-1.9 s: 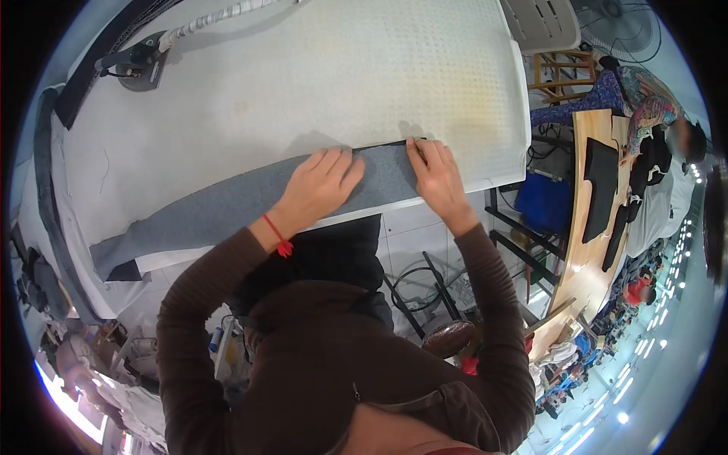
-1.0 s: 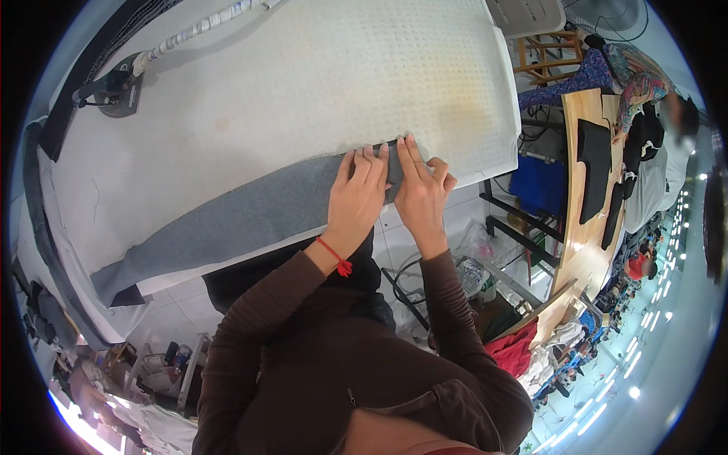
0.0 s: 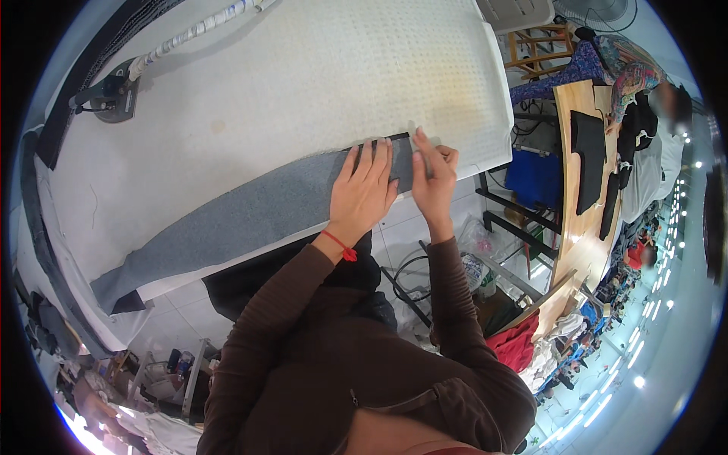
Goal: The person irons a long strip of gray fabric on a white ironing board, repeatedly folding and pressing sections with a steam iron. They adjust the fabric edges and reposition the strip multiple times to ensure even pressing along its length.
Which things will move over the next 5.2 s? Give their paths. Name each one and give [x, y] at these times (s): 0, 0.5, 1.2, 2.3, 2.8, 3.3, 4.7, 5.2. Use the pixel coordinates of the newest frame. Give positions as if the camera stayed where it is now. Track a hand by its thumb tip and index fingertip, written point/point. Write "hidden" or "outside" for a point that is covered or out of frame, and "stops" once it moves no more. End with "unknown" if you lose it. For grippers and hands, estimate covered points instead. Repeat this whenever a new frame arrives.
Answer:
long gray fabric strip: [250, 214] [250, 213] [250, 215] [226, 233] [244, 217] [245, 216] [236, 216] [232, 217]
steam iron: [110, 94] [110, 94] [110, 94] [112, 105] [428, 63] [424, 126] [409, 138] [395, 144]
left hand: [394, 182]/[388, 142] [395, 181]/[390, 142] [398, 179]/[398, 140] [413, 178]/[409, 150] [403, 177]/[398, 138] [396, 178]/[394, 140] [336, 171]/[343, 157] [336, 171]/[342, 158]
right hand: [414, 155]/[412, 138] [407, 135]/[413, 138] [411, 132]/[420, 135] [92, 102]/[125, 85] [406, 28]/[442, 44] [422, 109]/[446, 115] [404, 128]/[427, 125] [388, 137]/[414, 132]

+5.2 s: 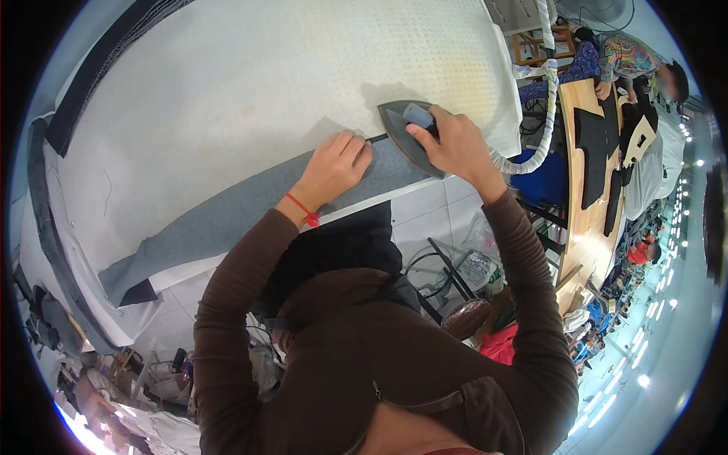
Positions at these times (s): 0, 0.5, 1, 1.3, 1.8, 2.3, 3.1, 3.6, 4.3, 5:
long gray fabric strip: [256, 201] [253, 206] [240, 210] [239, 210] [237, 209] [228, 209] [227, 207] [273, 204] [268, 200] [260, 208]
steam iron: [416, 133] [402, 139] [400, 137] [398, 139] [376, 143] [368, 144] [351, 146] [432, 57] [433, 47] [433, 47]
left hand: [359, 159]/[366, 146] [344, 164]/[352, 150] [313, 173]/[324, 156] [313, 173]/[323, 156] [306, 172]/[318, 155] [282, 180]/[289, 168] [284, 185]/[290, 172] [281, 176]/[286, 164] [215, 205]/[204, 204] [295, 158]/[291, 149]
right hand: [410, 126]/[433, 123] [394, 134]/[418, 128] [392, 135]/[418, 131] [388, 138]/[415, 132] [368, 144]/[397, 135] [359, 146]/[387, 135] [343, 144]/[375, 134] [439, 30]/[461, 31] [458, 135]/[465, 141] [334, 149]/[328, 142]

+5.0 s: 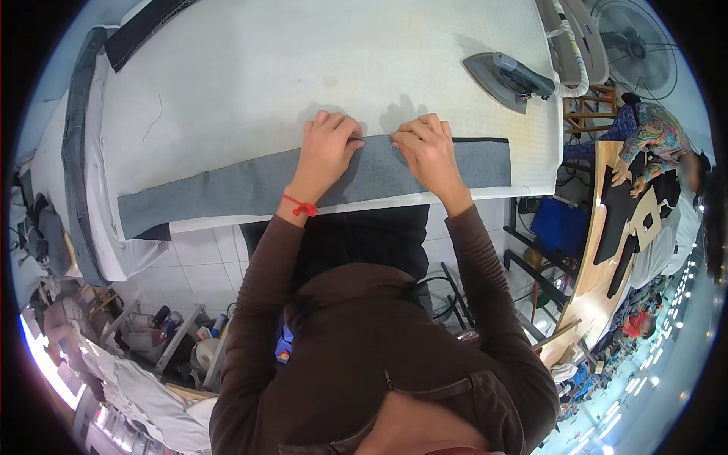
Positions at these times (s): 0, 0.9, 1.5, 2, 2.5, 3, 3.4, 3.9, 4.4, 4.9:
steam iron: [505, 78] [505, 78] [505, 78] [505, 78] [505, 78] [500, 76] [453, 116] [439, 133] [431, 136] [417, 136]
left hand: [359, 143]/[358, 133] [354, 166]/[368, 147] [359, 162]/[374, 144] [378, 172]/[389, 145] [380, 173]/[389, 145] [379, 170]/[387, 145] [381, 175]/[387, 147] [355, 165]/[366, 143] [333, 162]/[350, 147] [329, 166]/[343, 151]
right hand: [398, 144]/[396, 136] [401, 167]/[393, 144] [403, 184]/[396, 150] [402, 188]/[394, 151] [412, 171]/[408, 147] [495, 69]/[506, 70] [450, 105]/[466, 106] [427, 145]/[456, 134] [419, 151]/[449, 136] [406, 153]/[436, 137]

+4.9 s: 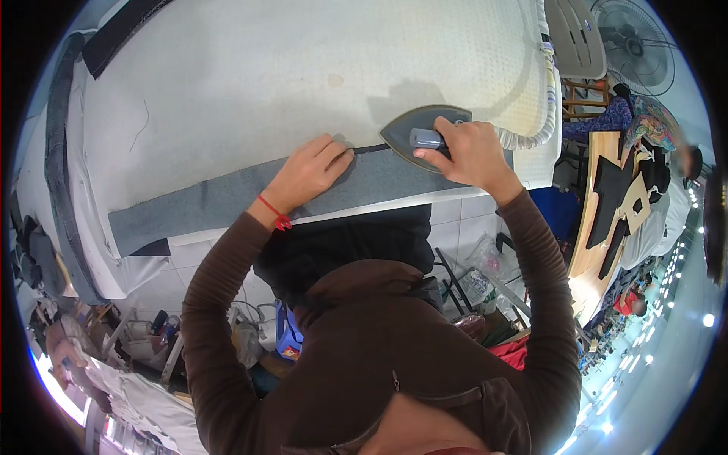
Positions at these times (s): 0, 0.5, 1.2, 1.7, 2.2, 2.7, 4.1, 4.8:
long gray fabric strip: [318, 196] [314, 195] [309, 197] [304, 197] [314, 181] [348, 168] [338, 178] [339, 184]
steam iron: [429, 138] [422, 140] [396, 143] [389, 133] [460, 41] [460, 41] [429, 113] [427, 119]
left hand: [335, 167]/[350, 152] [327, 165]/[341, 149] [307, 172]/[318, 158] [299, 179]/[308, 162] [298, 162]/[298, 149] [316, 154]/[309, 147] [333, 155]/[336, 147] [321, 167]/[340, 152]
right hand: [416, 154]/[445, 137] [409, 157]/[438, 139] [385, 162]/[416, 141] [377, 143]/[409, 124] [536, 108]/[538, 116] [525, 139]/[529, 145] [423, 116]/[442, 106] [417, 129]/[441, 117]

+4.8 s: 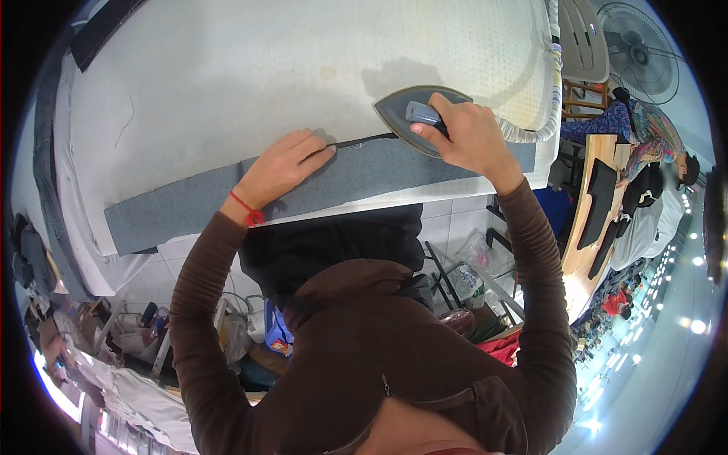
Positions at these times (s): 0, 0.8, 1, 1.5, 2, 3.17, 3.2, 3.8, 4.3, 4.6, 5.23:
long gray fabric strip: [330, 182] [324, 181] [320, 182] [315, 182] [309, 184] [301, 186] [300, 186] [294, 189] [296, 185] [309, 179] [374, 163]
steam iron: [423, 117] [403, 129] [398, 131] [388, 135] [382, 136] [359, 141] [359, 139] [339, 147] [377, 71] [398, 23] [398, 23]
left hand: [311, 164]/[331, 148] [312, 165]/[327, 149] [304, 165]/[320, 148] [299, 158]/[298, 147] [291, 167]/[288, 157] [264, 175]/[276, 154] [262, 175]/[274, 154] [258, 178]/[266, 161] [256, 174]/[258, 164] [252, 172]/[251, 164] [246, 165]/[241, 160]
right hand: [413, 127]/[439, 115] [391, 141]/[419, 126] [386, 145]/[413, 128] [378, 149]/[403, 131] [370, 153]/[397, 133] [344, 160]/[372, 137] [344, 160]/[372, 137] [320, 172]/[349, 144] [354, 59]/[384, 47] [528, 28]/[533, 25] [530, 136]/[532, 141]

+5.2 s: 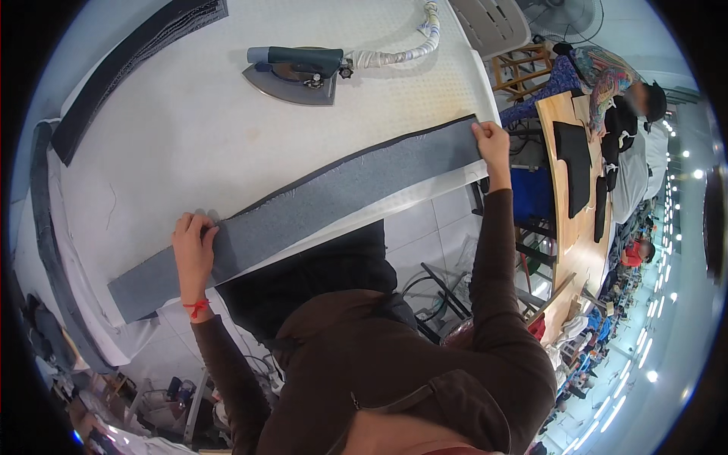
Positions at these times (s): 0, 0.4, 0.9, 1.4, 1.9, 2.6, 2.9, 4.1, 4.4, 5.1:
long gray fabric strip: [321, 200] [332, 191] [284, 213] [275, 215] [227, 237] [238, 230] [241, 227] [270, 219] [266, 223] [266, 225]
left hand: [213, 229]/[208, 225] [246, 201]/[240, 197] [132, 293]/[122, 302] [129, 295]/[129, 299] [122, 305]/[118, 300] [99, 324]/[104, 331] outside/[178, 448] [221, 215]/[215, 208] [241, 208]/[237, 203] [247, 205]/[244, 197]
right hand: [471, 125]/[477, 129] [503, 116]/[510, 119] [354, 163]/[353, 154] [311, 179]/[307, 164] [298, 182]/[296, 171] [299, 181]/[296, 169] [301, 177]/[300, 166] [337, 124]/[339, 115] [287, 55]/[296, 36] [276, 72]/[300, 60]

